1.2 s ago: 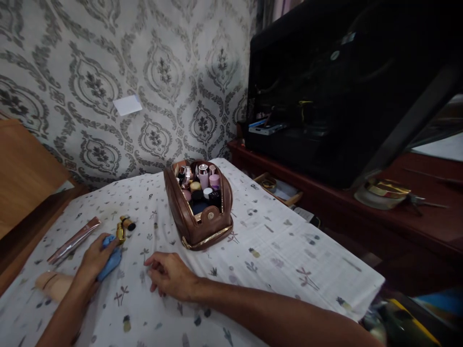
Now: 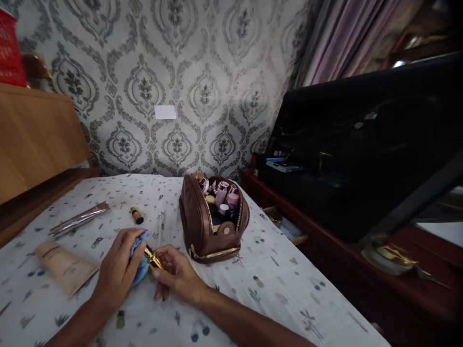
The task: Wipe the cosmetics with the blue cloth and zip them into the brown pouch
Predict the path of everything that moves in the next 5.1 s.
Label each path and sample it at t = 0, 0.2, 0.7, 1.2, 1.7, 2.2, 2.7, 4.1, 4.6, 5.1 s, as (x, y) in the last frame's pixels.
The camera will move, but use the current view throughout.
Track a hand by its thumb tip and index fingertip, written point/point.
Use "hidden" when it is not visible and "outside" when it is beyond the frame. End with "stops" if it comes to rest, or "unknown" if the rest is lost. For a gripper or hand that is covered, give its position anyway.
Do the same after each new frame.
blue cloth: (140, 258) (137, 278) (137, 285) (144, 266) (152, 266) (137, 267) (150, 249) (149, 260) (153, 265) (145, 262)
slim shiny gold bottle: (153, 258) (150, 270) (149, 273) (151, 267) (162, 257) (153, 259) (156, 258) (162, 255) stops
left hand: (143, 243)/(146, 239) (149, 249)/(143, 261) (149, 247)/(139, 265) (149, 248)/(154, 249) (162, 271)/(168, 241) (148, 248)/(147, 260) (155, 260)/(154, 250) (158, 271)/(158, 257) (155, 271)/(164, 251) (154, 261)/(161, 254)
right hand: (150, 274)/(153, 259) (141, 292)/(147, 266) (143, 295)/(144, 272) (145, 278)/(148, 269) (160, 252)/(162, 254) (163, 250)/(163, 250) (157, 255)/(163, 263) unknown

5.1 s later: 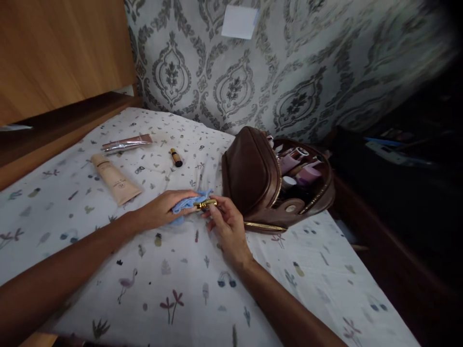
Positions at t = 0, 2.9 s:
blue cloth: (187, 204) (177, 201)
left hand: (197, 208)/(203, 203) (192, 189)/(172, 203)
right hand: (208, 203)/(208, 199) (198, 211)/(201, 203)

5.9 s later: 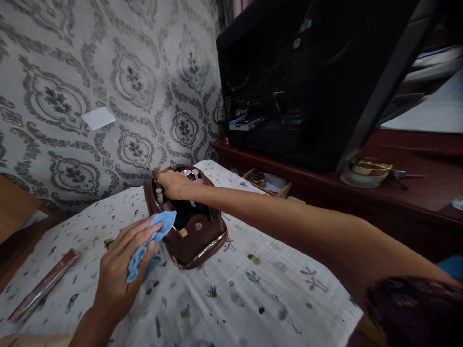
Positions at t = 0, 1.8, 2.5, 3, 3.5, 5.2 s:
blue cloth: (150, 241) (114, 258) (111, 312) (119, 314) (126, 315) (127, 313)
small amber bottle with black and gold cap: (109, 244) hidden (128, 308) (132, 304) (142, 283) (147, 283)
left hand: (151, 244)/(164, 224) (119, 252)/(117, 245) (117, 286)/(119, 295) unknown
right hand: (171, 193)/(159, 188) outside (108, 341)/(131, 313) (122, 342)/(134, 308) (126, 294)/(140, 280) (126, 297)/(143, 288)

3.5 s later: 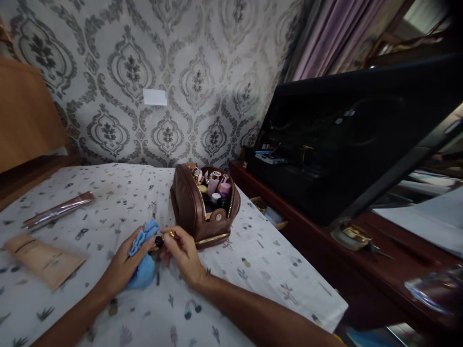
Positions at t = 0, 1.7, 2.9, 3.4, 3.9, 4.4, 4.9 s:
blue cloth: (144, 256) (145, 256) hidden (147, 234) (193, 223) (196, 216) (196, 216)
small amber bottle with black and gold cap: (163, 239) (169, 239) (172, 239) (188, 231) (269, 206) (224, 169) hidden
left hand: (154, 236)/(154, 233) (158, 252)/(159, 248) unknown
right hand: (162, 238)/(161, 236) (159, 240)/(164, 243) (162, 246)/(163, 242) (190, 240)/(191, 230) (242, 219)/(236, 213) (212, 172)/(207, 170) (199, 178)/(189, 172)

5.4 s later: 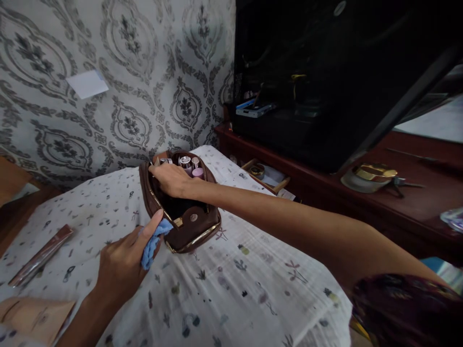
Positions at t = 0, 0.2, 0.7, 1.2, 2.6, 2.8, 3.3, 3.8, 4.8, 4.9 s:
blue cloth: (153, 242) (154, 241) (155, 240) (155, 240) (156, 239) (156, 240) (155, 241) (133, 276) (41, 309) (53, 300)
beige cosmetic tube: (35, 319) (35, 319) (35, 319) (35, 319) (35, 319) (35, 319) (35, 319) (35, 319) (88, 308) (81, 318)
left hand: (158, 235)/(163, 212) (159, 235)/(164, 211) (160, 235)/(165, 209) (159, 236)/(165, 210) (162, 235)/(165, 208) (162, 236)/(166, 208) (162, 236)/(165, 210) (132, 275)/(136, 254) (40, 287)/(45, 296) (48, 277)/(53, 281)
right hand: (162, 178)/(152, 176) (163, 178)/(154, 178) (162, 183)/(154, 182) (166, 181)/(156, 179) (163, 191)/(154, 189) (165, 190)/(156, 190) (170, 187)/(166, 191) (149, 225)/(177, 237) (114, 320)/(106, 314) (118, 319)/(108, 307)

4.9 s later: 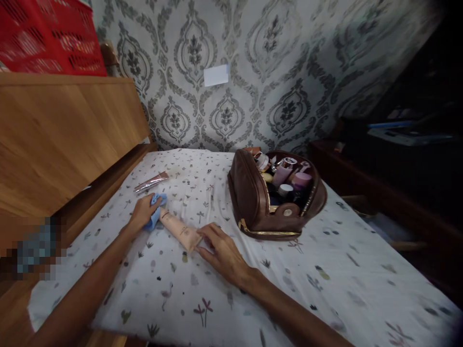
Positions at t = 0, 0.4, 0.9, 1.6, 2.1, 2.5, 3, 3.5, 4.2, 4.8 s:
blue cloth: (155, 211) (147, 196) (168, 210) (209, 215) (203, 222) (198, 227) (220, 231) (219, 232) (197, 217) (197, 203)
metallic rose-gold tube: (151, 183) (157, 180) (194, 205) (222, 222) (222, 215) (223, 210) (236, 218) (226, 230) (217, 229) (219, 216)
left hand: (158, 196)/(156, 200) (157, 184)/(151, 185) (187, 207)/(192, 199) (220, 201)/(211, 191) unknown
right hand: (198, 247)/(194, 235) (198, 255)/(194, 241) (211, 237)/(219, 209) (221, 226)/(216, 217) (237, 231)/(225, 222) (248, 218)/(235, 221) (248, 212)/(238, 222) (237, 214)/(218, 232) (223, 219)/(212, 232) (222, 221)/(216, 222)

